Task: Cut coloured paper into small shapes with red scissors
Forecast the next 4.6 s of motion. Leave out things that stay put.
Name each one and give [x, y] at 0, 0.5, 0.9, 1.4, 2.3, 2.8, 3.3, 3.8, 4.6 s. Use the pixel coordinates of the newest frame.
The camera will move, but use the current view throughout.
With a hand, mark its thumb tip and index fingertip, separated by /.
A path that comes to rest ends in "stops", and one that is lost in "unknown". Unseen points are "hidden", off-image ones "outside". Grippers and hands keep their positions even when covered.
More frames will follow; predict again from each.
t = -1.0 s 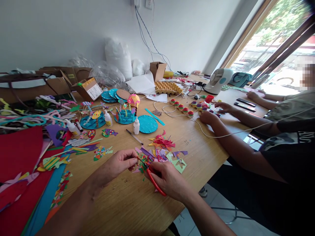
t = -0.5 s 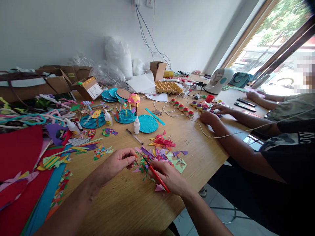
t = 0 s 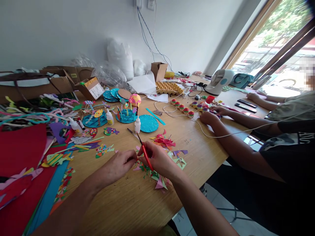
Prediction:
red-handled scissors: [145, 153] [139, 155] [150, 145] [148, 151] [146, 152] [150, 173] stops
left hand: [138, 160]/[138, 165] [138, 161]/[141, 166] [133, 154]/[134, 158] [136, 156]/[137, 161] [137, 155]/[137, 161] [135, 154]/[133, 159] [137, 158]/[136, 162] [140, 158]/[138, 163] [137, 160]/[135, 163]
right hand: [140, 158]/[140, 155] [140, 159]/[142, 158] [140, 151]/[143, 150] [137, 155]/[142, 152] [137, 156]/[142, 155] [145, 168]/[153, 173] [147, 169]/[155, 173] [151, 170]/[156, 174] [147, 170]/[152, 177]

